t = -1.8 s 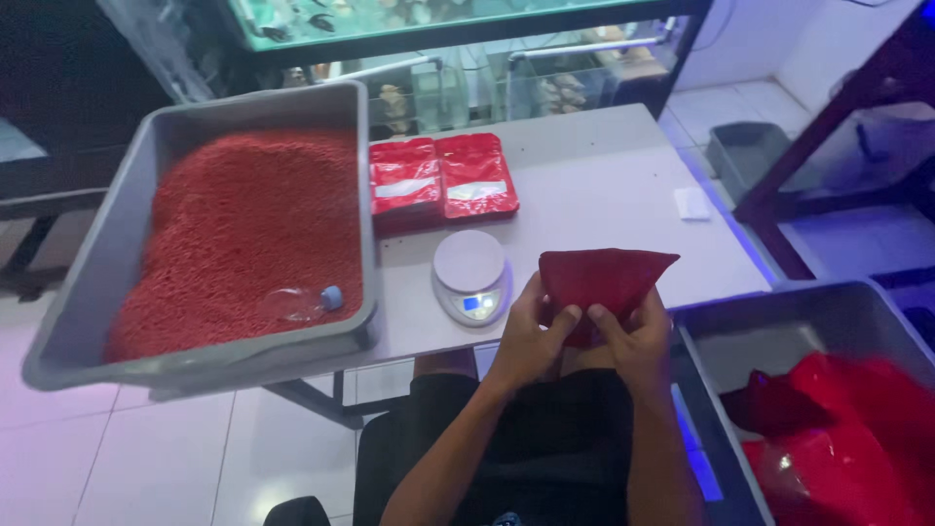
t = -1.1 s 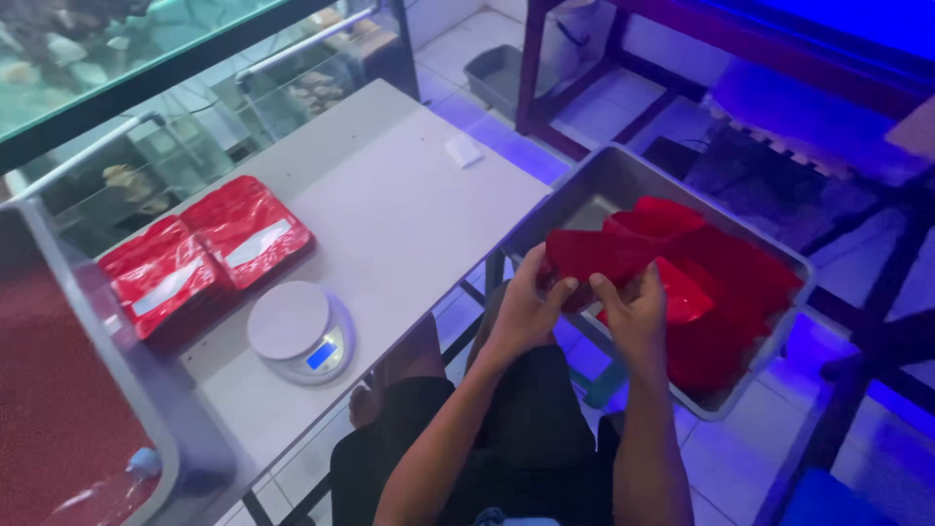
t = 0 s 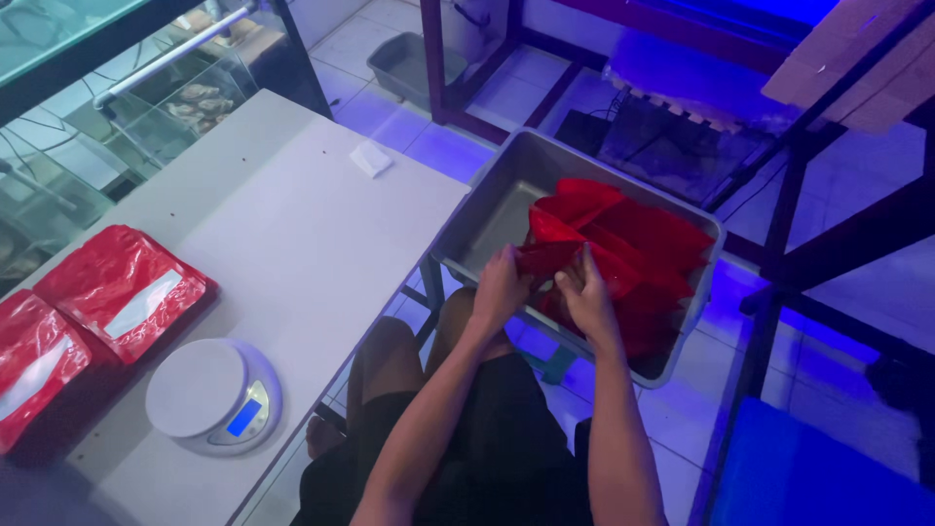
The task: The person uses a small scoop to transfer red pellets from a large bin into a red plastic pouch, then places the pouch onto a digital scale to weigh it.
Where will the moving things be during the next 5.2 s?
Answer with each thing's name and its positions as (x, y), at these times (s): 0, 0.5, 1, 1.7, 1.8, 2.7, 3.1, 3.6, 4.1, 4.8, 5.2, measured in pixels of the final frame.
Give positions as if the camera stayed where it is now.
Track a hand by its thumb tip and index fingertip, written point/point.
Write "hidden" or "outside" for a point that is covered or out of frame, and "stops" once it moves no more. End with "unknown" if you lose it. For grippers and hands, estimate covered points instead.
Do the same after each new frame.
red plastic pouch: (546, 264) (538, 264) (523, 270) (523, 270) (523, 270) hidden hidden hidden hidden hidden hidden
red plastic pouch: (124, 292) (124, 292) (124, 292) (124, 292) (124, 292) (92, 299) (91, 329) (240, 423) (154, 441) outside outside
left hand: (531, 277)/(518, 257) (532, 276)/(518, 251) (541, 244)/(537, 217) (275, 332)/(269, 310) (235, 353)/(228, 334) (97, 515)/(95, 490) outside/(86, 504) outside outside outside outside
right hand: (559, 270)/(586, 242) (553, 276)/(564, 244) (532, 282)/(550, 239) (347, 315)/(338, 274) (304, 328)/(291, 289) (123, 372)/(103, 361) (77, 326)/(81, 319) (164, 395)/(145, 366) outside outside outside

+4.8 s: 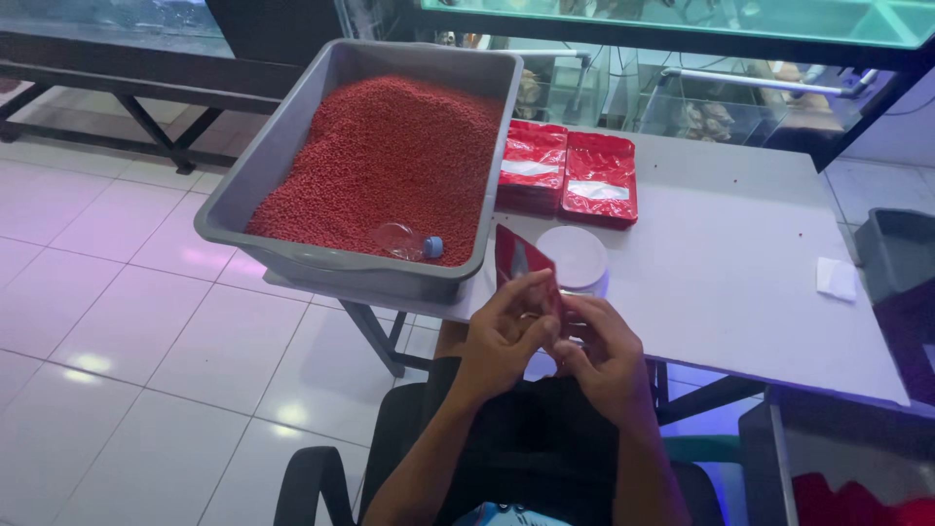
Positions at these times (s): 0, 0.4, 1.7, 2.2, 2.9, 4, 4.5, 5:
red plastic pouch: (529, 278) (524, 280) (563, 263) (579, 280) (588, 300) (588, 314) (581, 323) (595, 318)
left hand: (557, 321)/(548, 267) (564, 326)/(561, 276) (614, 327)/(641, 302) (523, 269)/(493, 226) (523, 279)/(517, 267) (494, 303)/(500, 286) (478, 316)/(488, 300) (495, 311)/(507, 294)
right hand: (549, 343)/(560, 300) (563, 319)/(563, 314) (610, 351)/(595, 330) (631, 354)/(616, 299) (634, 351)/(620, 358) (637, 377)/(632, 365) (649, 398)/(632, 370) (625, 392)/(636, 360)

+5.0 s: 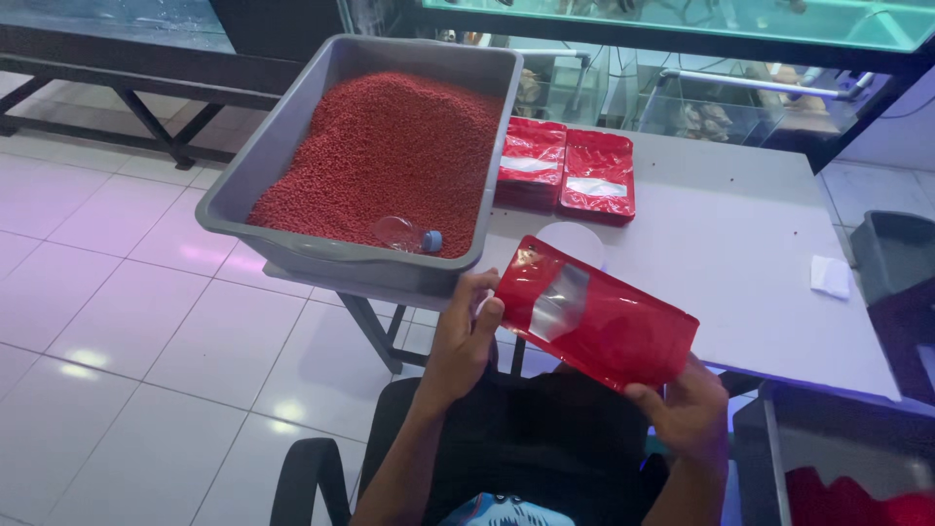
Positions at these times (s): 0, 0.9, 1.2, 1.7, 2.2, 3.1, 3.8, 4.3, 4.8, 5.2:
red plastic pouch: (595, 313) (592, 315) (570, 329) (555, 288) (368, 146) (272, 154) (295, 132) (280, 121) (297, 133) (323, 146)
clear bottle scoop with blue cap: (408, 235) (408, 235) (408, 235) (408, 235) (408, 235) (402, 235) (398, 210) (388, 117) (402, 206) (414, 158)
left hand: (496, 301)/(509, 286) (573, 362)/(547, 284) (605, 389)/(597, 304) (573, 312)/(536, 239) (398, 167)/(330, 113) (304, 166)/(225, 112) (315, 135)/(258, 97) (301, 124)/(244, 89) (332, 147)/(271, 99) (348, 161)/(301, 116)
right hand: (624, 384)/(635, 352) (624, 360)/(631, 335) (585, 385)/(600, 373) (541, 364)/(587, 262) (463, 232)/(448, 152) (398, 246)/(411, 239) (414, 214)/(392, 206) (399, 139)/(394, 110) (399, 207)/(413, 206) (416, 138)/(426, 161)

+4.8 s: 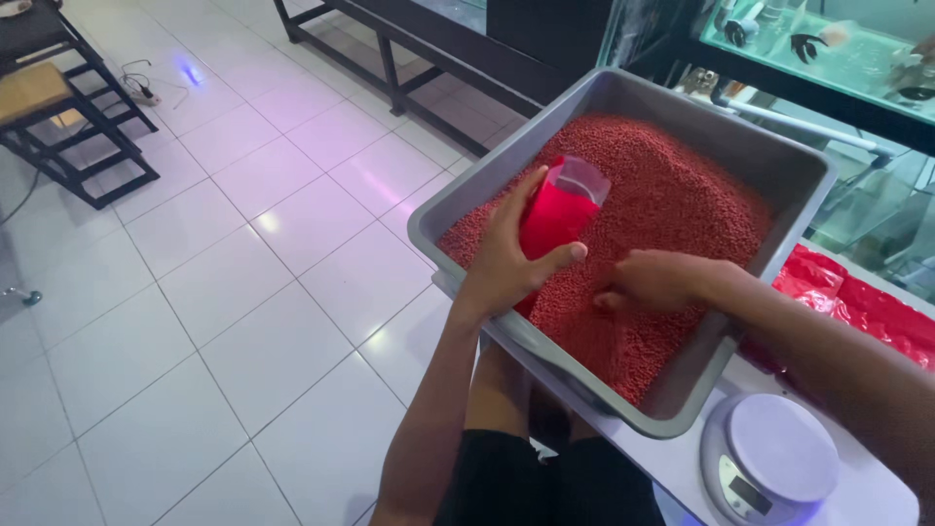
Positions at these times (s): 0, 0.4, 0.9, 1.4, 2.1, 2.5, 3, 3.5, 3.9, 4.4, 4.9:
red plastic pouch: (557, 222) (571, 236) (580, 254) (577, 244) stops
clear bottle scoop with blue cap: (611, 310) (660, 277) (636, 207) (666, 261) (670, 222) (644, 198) (634, 275) (642, 308) (688, 193) (656, 157) (611, 322)
left hand: (591, 261)/(544, 169) (594, 272)/(561, 189) (599, 295)/(574, 205) (596, 284)/(567, 197) stops
right hand: (605, 307)/(619, 307) (671, 252)/(666, 275) (665, 214)/(662, 181) (669, 266)/(687, 242) (689, 213)/(689, 229) (672, 199)/(682, 172) (647, 283)/(664, 264) (654, 290)/(649, 298) (718, 173)/(726, 179) (670, 178)/(689, 139) (609, 331)/(618, 324)

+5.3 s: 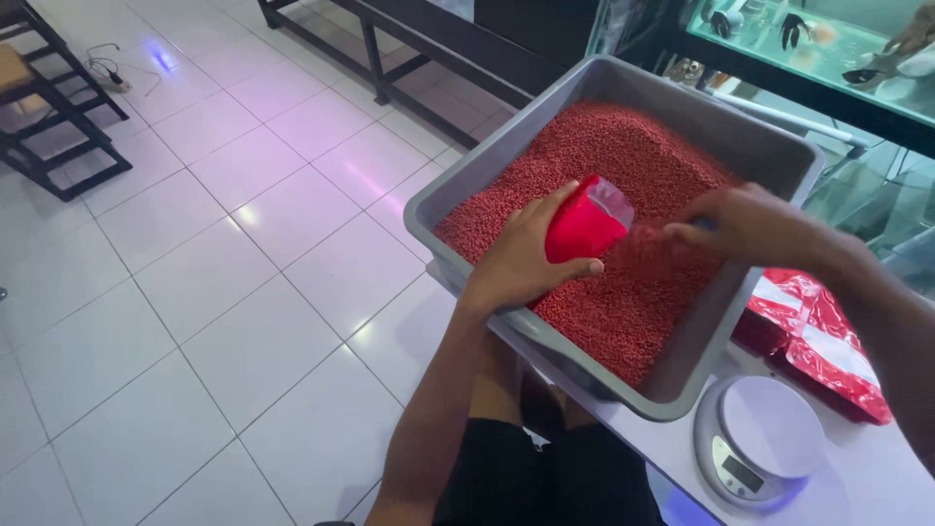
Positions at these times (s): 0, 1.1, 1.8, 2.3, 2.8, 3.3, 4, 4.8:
clear bottle scoop with blue cap: (654, 245) (616, 309) (675, 188) (650, 155) (599, 293) (640, 260) (651, 152) (617, 312)
right hand: (672, 237)/(678, 248) (628, 316)/(634, 303) (690, 177)/(700, 178) (665, 167)/(682, 134) (604, 292)/(611, 277) (660, 244)/(660, 255) (667, 170)/(684, 133) (624, 307)/(635, 305)

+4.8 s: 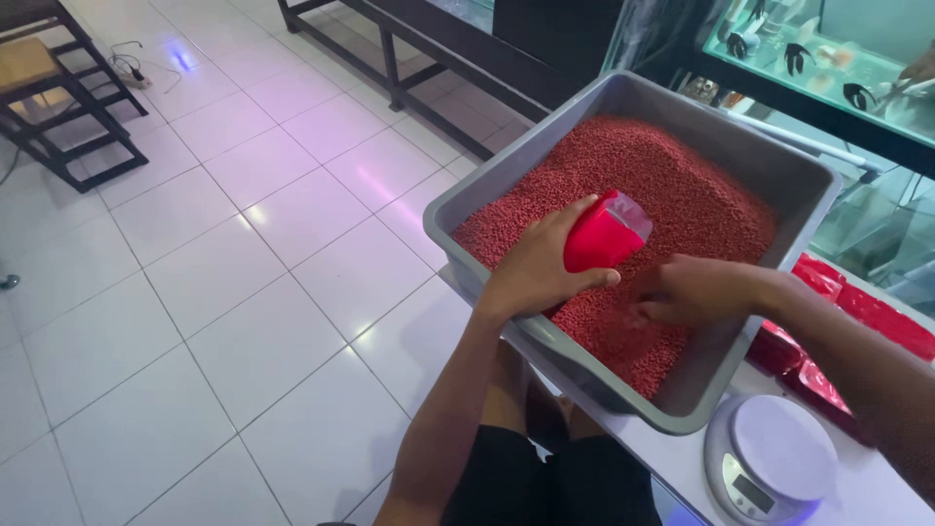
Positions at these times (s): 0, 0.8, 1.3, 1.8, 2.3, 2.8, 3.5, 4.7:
clear bottle scoop with blue cap: (631, 324) (662, 191) (616, 317) (643, 305) (693, 191) (676, 193) (656, 308) (631, 275)
right hand: (639, 320)/(649, 318) (688, 208)/(698, 179) (620, 303)/(627, 288) (654, 295)/(650, 304) (720, 190)/(729, 170) (695, 209)/(699, 173) (663, 295)/(663, 304) (622, 280)/(639, 256)

